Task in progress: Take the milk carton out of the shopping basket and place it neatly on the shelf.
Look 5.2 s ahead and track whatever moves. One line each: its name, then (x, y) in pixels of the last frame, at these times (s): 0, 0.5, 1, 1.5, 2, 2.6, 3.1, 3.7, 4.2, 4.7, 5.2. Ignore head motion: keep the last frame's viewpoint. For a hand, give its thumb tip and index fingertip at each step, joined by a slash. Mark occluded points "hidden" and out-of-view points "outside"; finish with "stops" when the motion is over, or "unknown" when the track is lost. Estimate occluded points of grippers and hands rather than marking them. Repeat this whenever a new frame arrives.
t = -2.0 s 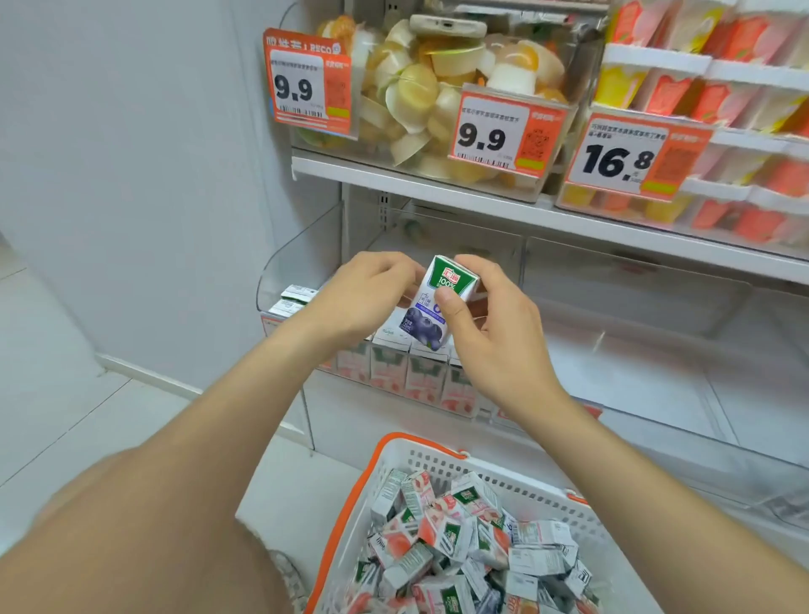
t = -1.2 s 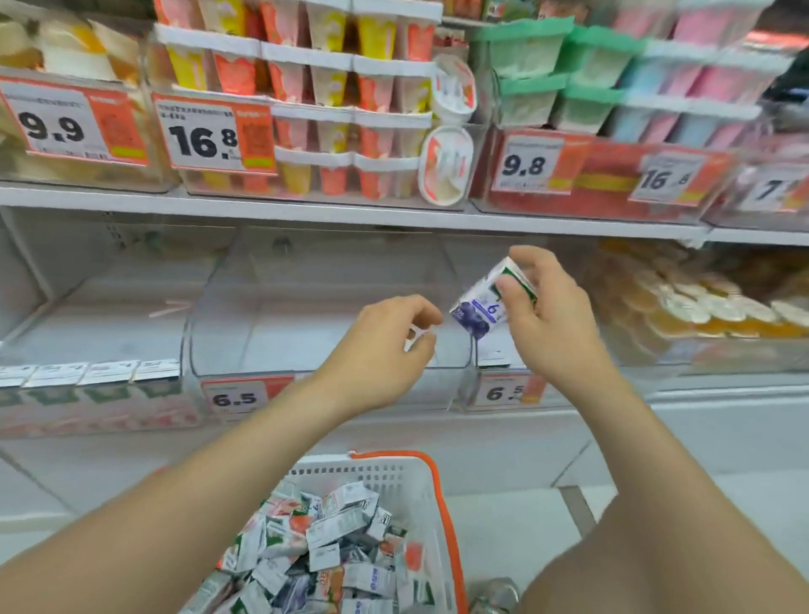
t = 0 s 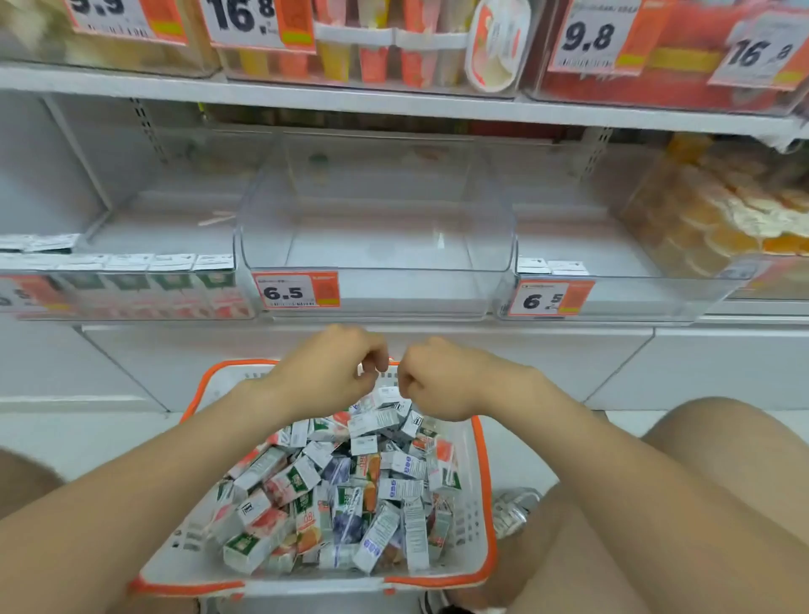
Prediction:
purple grape drink carton: hidden hidden (384, 439) (341, 394) (355, 382) (369, 358) (510, 277) (601, 271) stops
pink peach drink carton: hidden hidden hidden hidden (308, 412) (329, 361) (446, 301) (523, 286) (474, 300) (277, 301) (81, 211)
left hand: (369, 370)/(381, 370) (293, 440)/(311, 422) (276, 427)/(296, 413) (259, 461)/(294, 433) (308, 400)/(297, 386) (323, 332)/(345, 333) (458, 282)/(455, 262) (529, 273)/(530, 253) (479, 268)/(464, 247) (253, 219)/(270, 236) (103, 254)/(56, 251)
right hand: (426, 382)/(433, 397) (402, 505)/(398, 484) (378, 465)/(375, 445) (359, 423)/(343, 384) (339, 371)/(343, 361) (348, 369)/(368, 329) (502, 237)/(499, 229) (615, 270)/(582, 256) (488, 273)/(477, 249) (276, 285)/(279, 266) (97, 217)/(92, 194)

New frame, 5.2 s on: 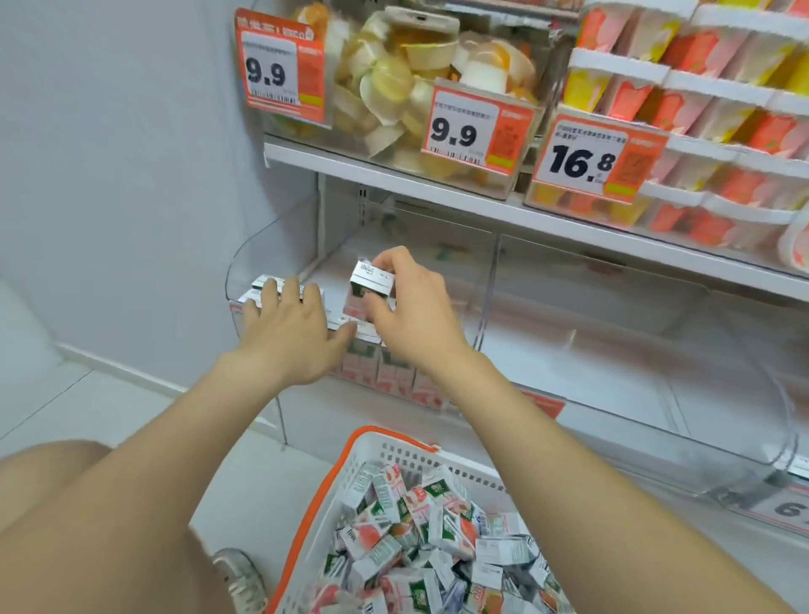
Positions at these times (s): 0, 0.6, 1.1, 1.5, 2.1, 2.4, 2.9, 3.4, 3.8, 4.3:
pink peach drink carton: (368, 291) (330, 304) stops
pink peach drink carton: hidden hidden hidden hidden (436, 523) (462, 517) (493, 490) (472, 372) (393, 300) hidden
pink peach drink carton: hidden hidden hidden hidden hidden (395, 549) (444, 480) (402, 381) (350, 343) (358, 315)
left hand: (351, 321)/(308, 304) (344, 339)/(293, 297) (366, 416)/(346, 376) (384, 536)/(376, 537) outside/(381, 588) (412, 536)/(405, 503) (467, 456)/(476, 463) (397, 362)/(392, 354) (329, 326)/(330, 328) (324, 314)/(334, 314)
right hand: (372, 296)/(375, 276) (332, 290)/(339, 307) (396, 360)/(381, 363) (468, 517)/(447, 522) (450, 550)/(431, 510) (458, 494)/(455, 477) (485, 457)/(479, 444) (487, 374)/(494, 321) (393, 307)/(383, 278) (375, 283)/(365, 290)

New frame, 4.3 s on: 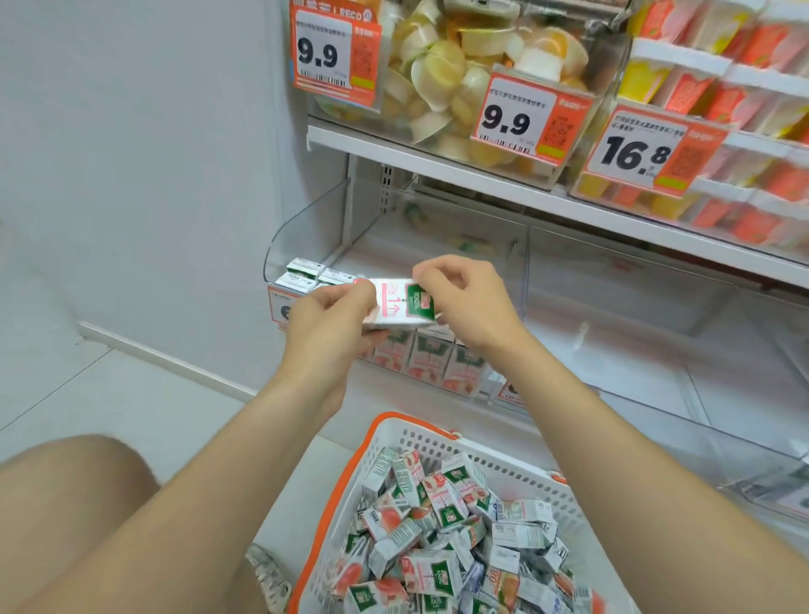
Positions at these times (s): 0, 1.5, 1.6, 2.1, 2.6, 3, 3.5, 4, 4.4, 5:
pink peach drink carton: (398, 301) (436, 312) stops
orange drink carton: outside outside outside outside outside (514, 504) (599, 395) (528, 356) (534, 361) (534, 361)
pink peach drink carton: hidden (445, 579) (445, 579) (445, 579) (457, 561) (474, 512) (523, 391) (516, 337) (512, 336) (500, 283)
left hand: (372, 298)/(380, 298) (405, 551)/(398, 560) (394, 564)/(385, 569) (394, 566)/(457, 553) (417, 563)/(442, 541) (477, 478)/(486, 465) (526, 360)/(534, 345) (513, 303)/(520, 293) (515, 300)/(507, 279) (453, 325)/(452, 298)
right hand: (421, 269)/(410, 276) (487, 564)/(471, 566) (491, 602)/outside outside (467, 611)/(482, 609) (510, 540)/(518, 498) (601, 380)/(620, 356) (525, 360)/(523, 359) (562, 303)/(556, 326) (510, 278)/(510, 281)

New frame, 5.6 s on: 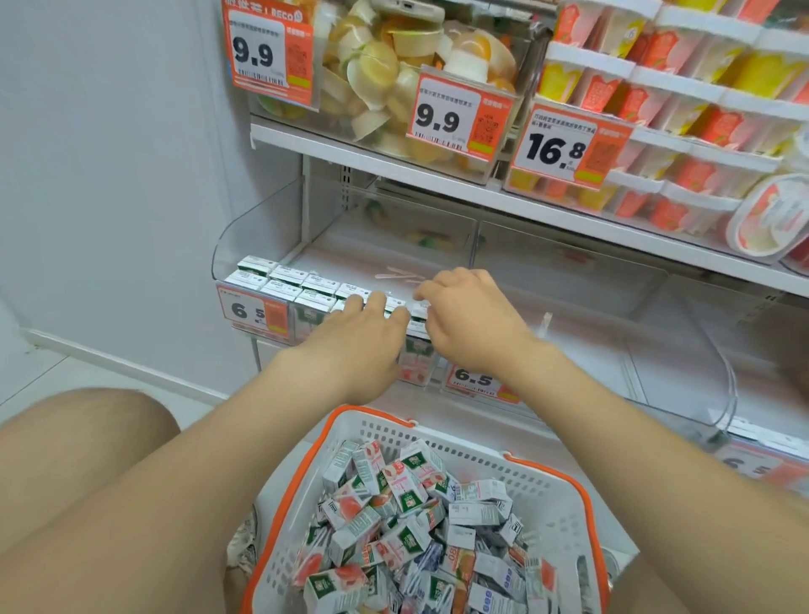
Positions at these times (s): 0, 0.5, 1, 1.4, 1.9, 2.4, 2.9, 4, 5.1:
purple grape drink carton: hidden hidden hidden (465, 575) (511, 530) (567, 482) (766, 446) hidden hidden
pink peach drink carton: hidden hidden hidden hidden (418, 564) (517, 504) (665, 455) (739, 448) (383, 256)
left hand: (394, 358)/(394, 324) (414, 554)/(409, 541) (378, 550)/(426, 524) (385, 552)/(415, 523) (385, 556)/(443, 540) (532, 487)/(529, 468) (704, 434)/(677, 412) (785, 429)/(760, 405) (338, 296)/(294, 274)
right hand: (437, 314)/(428, 308) (509, 532)/(519, 547) outside (481, 593)/(505, 588) (507, 534)/(535, 551) (582, 488)/(567, 440) (742, 407)/(740, 413) outside (382, 262)/(385, 231)

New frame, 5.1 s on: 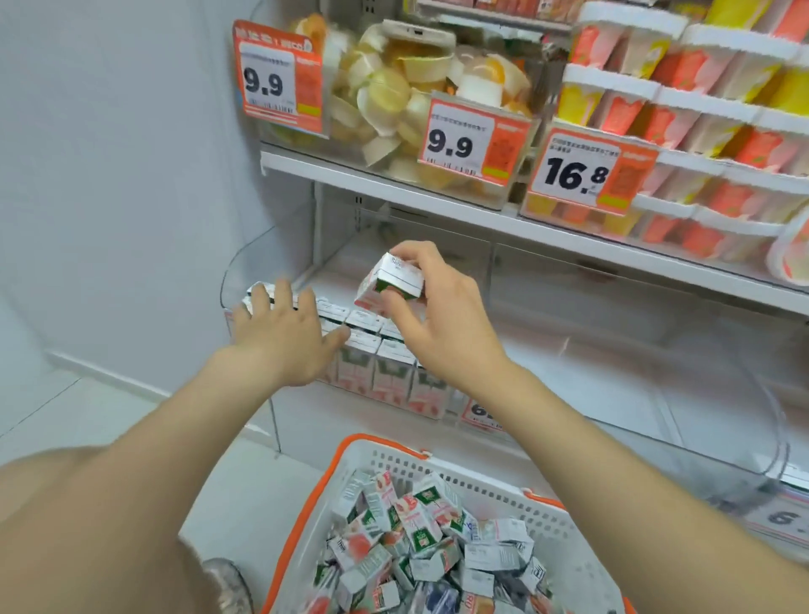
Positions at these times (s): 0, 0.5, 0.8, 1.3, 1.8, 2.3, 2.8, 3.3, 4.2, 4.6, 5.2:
pink peach drink carton: (389, 285) (273, 281) stops
pink peach drink carton: hidden hidden hidden (416, 520) (416, 520) (417, 527) (418, 511) (380, 298) (325, 292) (308, 289) (308, 289)
pink peach drink carton: hidden hidden hidden hidden hidden (369, 512) (375, 477) (298, 298) (304, 282) (343, 288) (340, 299)
left hand: (344, 325)/(299, 301) (328, 329)/(275, 293) (318, 336)/(274, 319) (366, 484)/(354, 491) (337, 547)/(391, 535) (343, 548)/(368, 524) (379, 445)/(349, 463) (273, 317)/(295, 316) (271, 288)/(283, 278) (276, 343)/(292, 322) (357, 413)/(352, 409)
right hand: (388, 293)/(391, 261) (275, 279)/(284, 286) (309, 271)/(301, 279) (422, 465)/(429, 486) (460, 512)/(420, 468) (445, 515)/(424, 490) (405, 465)/(398, 460) (401, 287)/(405, 260) (318, 254)/(308, 267) (340, 285)/(353, 298) (387, 380)/(375, 391)

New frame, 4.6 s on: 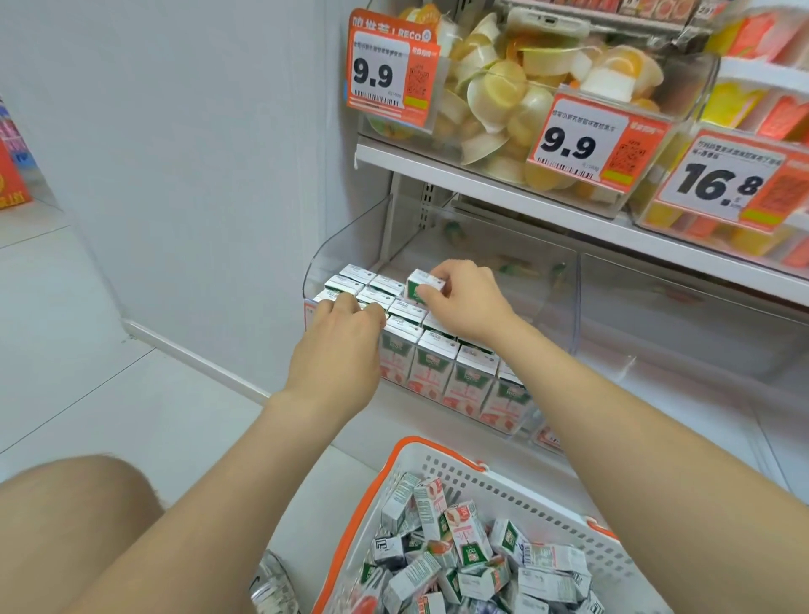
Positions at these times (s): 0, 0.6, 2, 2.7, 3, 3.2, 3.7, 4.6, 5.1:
pink peach drink carton: hidden hidden (432, 584) (514, 541) (574, 500) (570, 427) (503, 296) (549, 326) (579, 346)
purple grape drink carton: hidden hidden outside (567, 533) (619, 524) (640, 480) (563, 315) (622, 345) outside
left hand: (361, 339)/(376, 319) (439, 422)/(439, 418) (403, 594)/(452, 543) (500, 546)/(502, 509) (565, 503)/(545, 450) (540, 414)/(538, 397) (495, 292)/(500, 259) (615, 311)/(638, 322) outside
right hand: (424, 286)/(435, 299) (486, 394)/(469, 403) outside (592, 539)/(579, 534) (576, 568)/(595, 502) (604, 494)/(624, 464) (554, 335)/(559, 292) (639, 331)/(642, 306) outside

